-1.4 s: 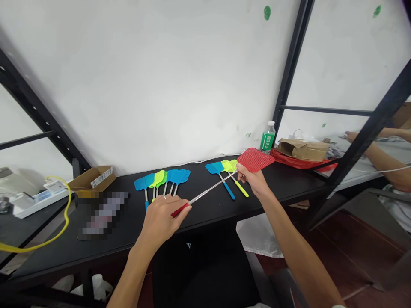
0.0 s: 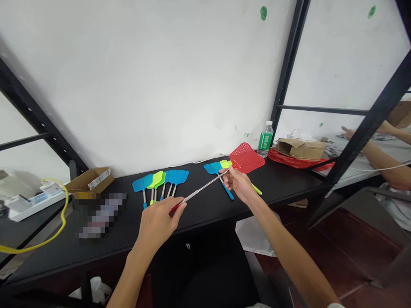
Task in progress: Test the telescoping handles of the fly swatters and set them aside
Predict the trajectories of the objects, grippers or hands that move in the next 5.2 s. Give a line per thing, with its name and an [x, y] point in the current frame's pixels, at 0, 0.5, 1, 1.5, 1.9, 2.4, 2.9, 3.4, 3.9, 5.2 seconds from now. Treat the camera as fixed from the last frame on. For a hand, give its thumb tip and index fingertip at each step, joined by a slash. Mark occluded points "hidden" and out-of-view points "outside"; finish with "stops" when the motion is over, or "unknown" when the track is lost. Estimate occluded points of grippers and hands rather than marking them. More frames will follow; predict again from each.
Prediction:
red telescoping fly swatter: [211, 182] [212, 184] [211, 185] [212, 186] [212, 183] [206, 183] [207, 182] [209, 175] [194, 184] [193, 192]
left hand: [185, 204]/[185, 201] [191, 208]/[189, 203] [190, 206]/[188, 210] [190, 207]/[186, 215] [180, 205]/[179, 203] [169, 202]/[167, 201] [171, 202]/[168, 200] [178, 201]/[180, 196] [159, 189]/[157, 214] [165, 204]/[156, 225]
right hand: [229, 167]/[220, 171] [229, 167]/[222, 177] [227, 168]/[219, 176] [228, 167]/[222, 177] [239, 161]/[233, 170] [243, 159]/[237, 168] [243, 159]/[237, 167] [244, 159]/[237, 167] [238, 162]/[232, 170] [250, 156]/[246, 165]

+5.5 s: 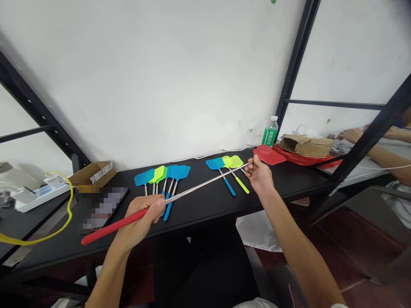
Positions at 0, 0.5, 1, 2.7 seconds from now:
red telescoping fly swatter: [193, 189] [183, 198] [187, 201] [160, 193]
left hand: [162, 200]/[154, 222] [179, 197]/[174, 220] [179, 199]/[170, 224] [114, 195]/[110, 223]
right hand: [255, 152]/[251, 161] [243, 155]/[233, 163] [247, 154]/[244, 164] [263, 155]/[259, 161]

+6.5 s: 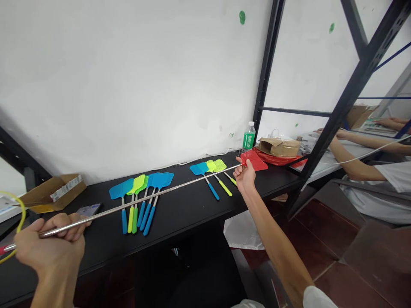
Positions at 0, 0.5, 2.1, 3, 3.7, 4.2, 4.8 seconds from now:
red telescoping fly swatter: [141, 200] [140, 199] [144, 198] [177, 187] [196, 189] [198, 189] [205, 186]
left hand: [48, 220]/[53, 236] [57, 218]/[62, 233] [65, 214]/[60, 233] [117, 201]/[118, 221] [141, 213]/[129, 237] [146, 215]/[132, 236] [175, 211]/[165, 231]
right hand: [248, 158]/[239, 160] [249, 159]/[239, 159] [248, 157]/[238, 160] [241, 158]/[230, 161] [256, 155]/[244, 158] [257, 155]/[245, 158] [229, 164]/[216, 170]

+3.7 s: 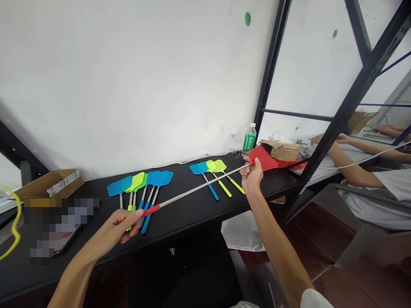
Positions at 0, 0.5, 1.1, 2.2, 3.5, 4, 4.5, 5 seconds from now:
red telescoping fly swatter: [196, 189] [198, 189] [206, 186] [184, 189] [195, 184] [200, 182] stops
left hand: [140, 211]/[127, 236] [145, 214]/[130, 235] [175, 210]/[164, 231] [191, 213]/[189, 217] [169, 214]/[168, 209] [167, 215]/[161, 205] [163, 212]/[157, 205] [163, 213]/[158, 206]
right hand: [257, 157]/[245, 159] [258, 157]/[246, 159] [230, 164]/[217, 170] [181, 201]/[184, 208] [199, 197]/[195, 196] [202, 198]/[199, 193] [199, 199]/[198, 191] [199, 199]/[197, 200]

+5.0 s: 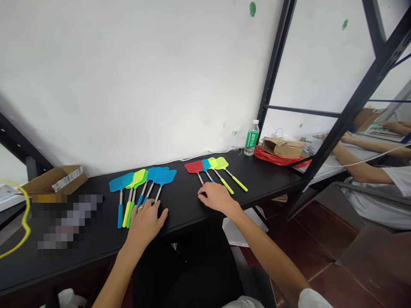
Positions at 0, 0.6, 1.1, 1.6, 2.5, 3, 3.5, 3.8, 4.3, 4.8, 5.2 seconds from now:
blue telescoping fly swatter: [158, 193] [160, 194] [165, 194] [188, 191] [188, 194] [188, 192] [187, 191] [188, 192] [190, 196] [192, 192] [195, 193]
left hand: [165, 209]/[160, 202] [157, 208]/[161, 203] [155, 208]/[160, 195] [175, 205]/[182, 192] [180, 205]/[182, 203] [180, 205]/[180, 202] [179, 204]/[179, 199] [179, 205]/[179, 202] [185, 204]/[190, 213] [184, 208]/[184, 205] [184, 210]/[187, 220]
right hand: [200, 196]/[199, 196] [204, 191]/[202, 189] [202, 194]/[200, 191] [197, 178]/[188, 182] [196, 180]/[188, 187] [199, 178]/[192, 185] [193, 182]/[192, 188] [194, 183]/[196, 188] [195, 183]/[198, 187] [200, 177]/[203, 182] [207, 173]/[208, 176]

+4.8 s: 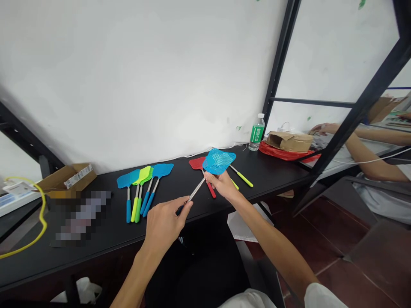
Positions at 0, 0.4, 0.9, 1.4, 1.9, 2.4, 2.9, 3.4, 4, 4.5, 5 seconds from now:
blue telescoping fly swatter: [198, 187] [201, 189] [198, 189] [185, 189] [179, 183] [176, 182] [181, 180] [179, 182] [187, 179] [162, 171] [169, 180]
left hand: [190, 203]/[189, 200] [190, 205]/[194, 215] [179, 212]/[179, 217] [140, 216]/[142, 218] [121, 214]/[124, 209] [121, 210]/[122, 207] [124, 208]/[123, 205] [110, 210]/[109, 206] [107, 208]/[108, 203] [108, 191]/[106, 178] [95, 187]/[102, 204]
right hand: [205, 173]/[208, 177] [212, 168]/[213, 171] [226, 160]/[228, 163] [238, 154]/[240, 159] [252, 148]/[248, 154] [245, 149]/[238, 154] [243, 150]/[240, 157] [256, 148]/[253, 157] [257, 152]/[254, 157] [250, 149]/[246, 157] [245, 149]/[239, 156]

